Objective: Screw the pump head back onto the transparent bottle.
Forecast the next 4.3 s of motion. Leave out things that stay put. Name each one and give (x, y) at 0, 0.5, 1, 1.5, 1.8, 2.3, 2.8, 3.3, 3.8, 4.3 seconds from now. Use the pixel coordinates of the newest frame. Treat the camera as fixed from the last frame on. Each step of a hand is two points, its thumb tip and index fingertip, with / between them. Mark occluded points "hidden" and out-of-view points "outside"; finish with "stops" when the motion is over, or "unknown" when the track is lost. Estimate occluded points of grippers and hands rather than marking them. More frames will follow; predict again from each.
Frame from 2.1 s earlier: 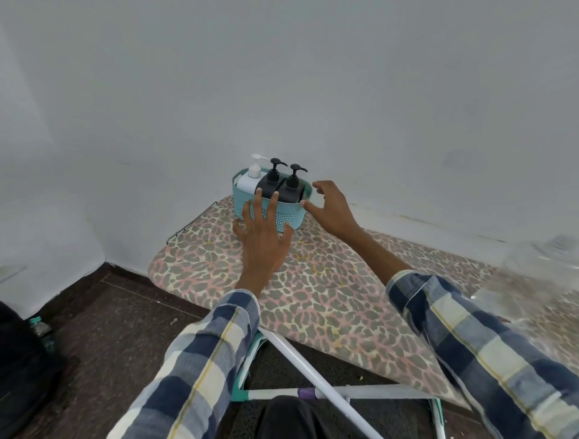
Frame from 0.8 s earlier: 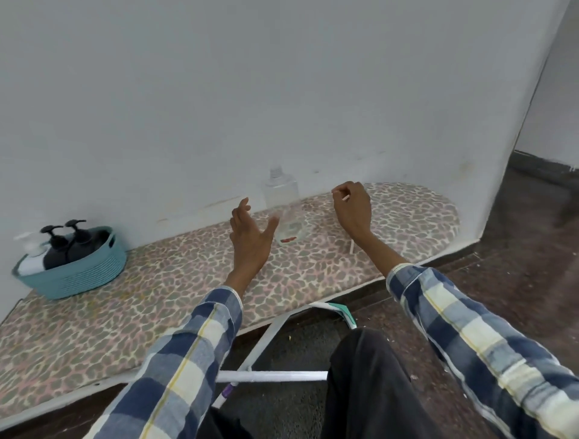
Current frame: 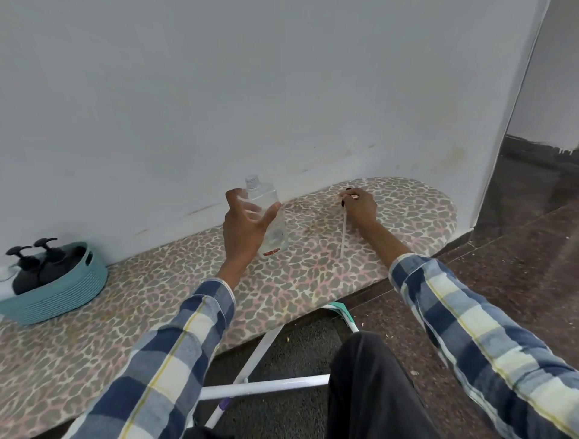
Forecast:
transparent plastic bottle: (265, 217) (200, 246) (182, 256) (182, 255) (183, 257) (187, 260) stops
black pump head with dip tube: (346, 201) (287, 167) (232, 134) (179, 124) (131, 182) (144, 207) (136, 206) (141, 205) (143, 201) (146, 199)
left hand: (278, 202)/(244, 193) (214, 229)/(181, 209) (193, 240)/(163, 219) (195, 238)/(164, 216) (195, 239)/(165, 218) (193, 237)/(165, 222) (187, 228)/(166, 231) (190, 225)/(166, 227) stops
right hand: (350, 198)/(343, 196) (288, 161)/(293, 158) (238, 130)/(241, 124) (187, 127)/(189, 117) (141, 190)/(130, 181) (155, 213)/(148, 212) (150, 212)/(143, 199) (159, 208)/(154, 193) (147, 214)/(146, 211) (145, 212)/(146, 206)

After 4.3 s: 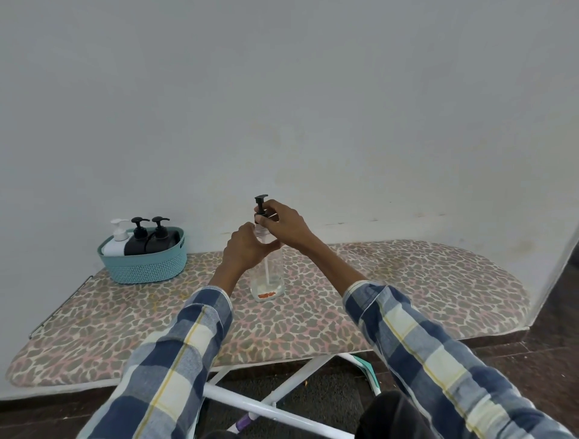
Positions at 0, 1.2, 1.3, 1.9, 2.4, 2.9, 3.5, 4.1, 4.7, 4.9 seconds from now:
right hand: (257, 217)/(257, 213) (257, 227)/(270, 224) (256, 226)/(264, 219) (261, 226)/(259, 219) (258, 228)/(267, 222) (257, 225)/(263, 217) (261, 225)/(263, 221) (258, 232)/(260, 222) (261, 227)/(259, 223) (257, 226)/(259, 222)

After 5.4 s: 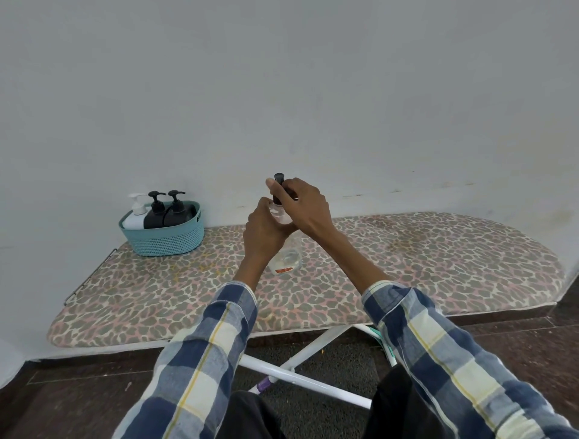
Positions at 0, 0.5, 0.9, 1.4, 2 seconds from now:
transparent plastic bottle: (286, 244) (286, 244) (286, 244) (286, 245) (299, 228)
black pump head with dip tube: (280, 187) (282, 190) (281, 188) (281, 190) (294, 183)
left hand: (302, 218)/(277, 203) (303, 217)/(276, 206) (302, 220)/(276, 207) (299, 217)/(275, 207) (291, 221)/(283, 228)
right hand: (270, 180)/(279, 203) (285, 178)/(273, 195) (277, 203)/(275, 194) (279, 208)/(283, 191) (310, 224)/(312, 217)

